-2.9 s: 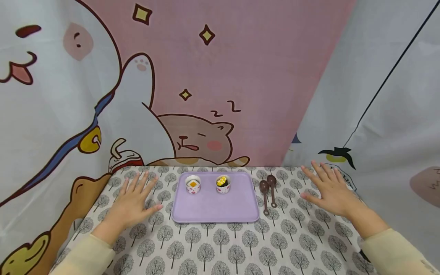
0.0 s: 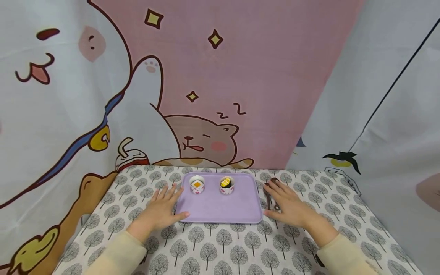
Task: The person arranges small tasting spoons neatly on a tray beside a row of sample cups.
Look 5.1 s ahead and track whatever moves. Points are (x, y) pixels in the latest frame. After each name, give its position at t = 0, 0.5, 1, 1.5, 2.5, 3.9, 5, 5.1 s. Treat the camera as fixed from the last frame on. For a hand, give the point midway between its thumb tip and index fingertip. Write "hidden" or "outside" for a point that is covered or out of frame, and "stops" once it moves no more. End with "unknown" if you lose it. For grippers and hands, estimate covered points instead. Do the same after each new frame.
left hand: (189, 200) (191, 201) (190, 204) (190, 207) (188, 209) unknown
right hand: (270, 198) (265, 202) (261, 206) (262, 209) (261, 209) (262, 209) (274, 199) (275, 198)

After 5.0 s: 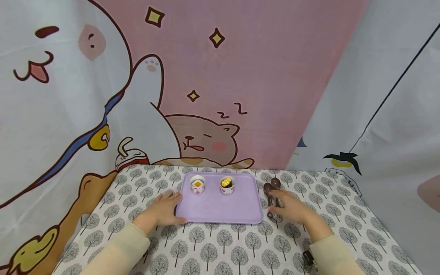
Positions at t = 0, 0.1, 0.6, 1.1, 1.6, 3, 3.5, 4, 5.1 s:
right hand: (274, 200) (276, 198) (280, 195) (282, 192) (285, 192) (282, 195) (283, 195) stops

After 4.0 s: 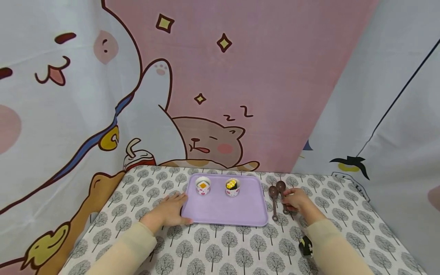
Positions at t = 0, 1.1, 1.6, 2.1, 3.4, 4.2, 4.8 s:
small brown tasting spoon: (283, 196) (285, 193) (287, 192) (287, 190) (267, 185) (249, 186) (235, 189)
right hand: (289, 198) (291, 198) (293, 196) (292, 195) (273, 189) (254, 191) (240, 194)

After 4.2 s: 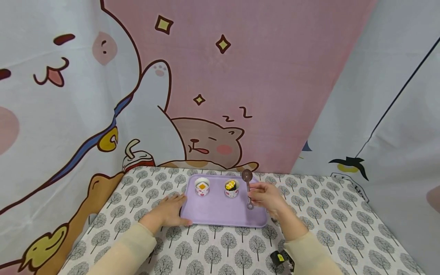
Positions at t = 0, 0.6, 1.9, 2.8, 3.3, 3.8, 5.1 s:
small brown tasting spoon: (248, 187) (234, 190) (218, 194) (215, 198) stops
right hand: (254, 192) (239, 194) (222, 198) (219, 202) stops

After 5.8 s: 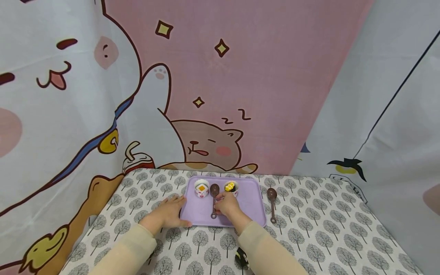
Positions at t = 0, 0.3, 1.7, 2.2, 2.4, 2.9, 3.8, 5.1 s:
right hand: (220, 205) (221, 205) (225, 202) (228, 202) (230, 201) (237, 198) (257, 192) (272, 193)

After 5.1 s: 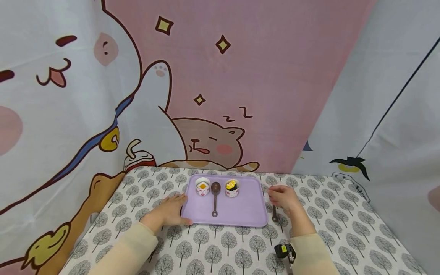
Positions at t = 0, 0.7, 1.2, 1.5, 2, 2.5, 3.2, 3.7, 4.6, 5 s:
right hand: (274, 192) (278, 196) (281, 199) (281, 201) (280, 203) (281, 203) (280, 206) stops

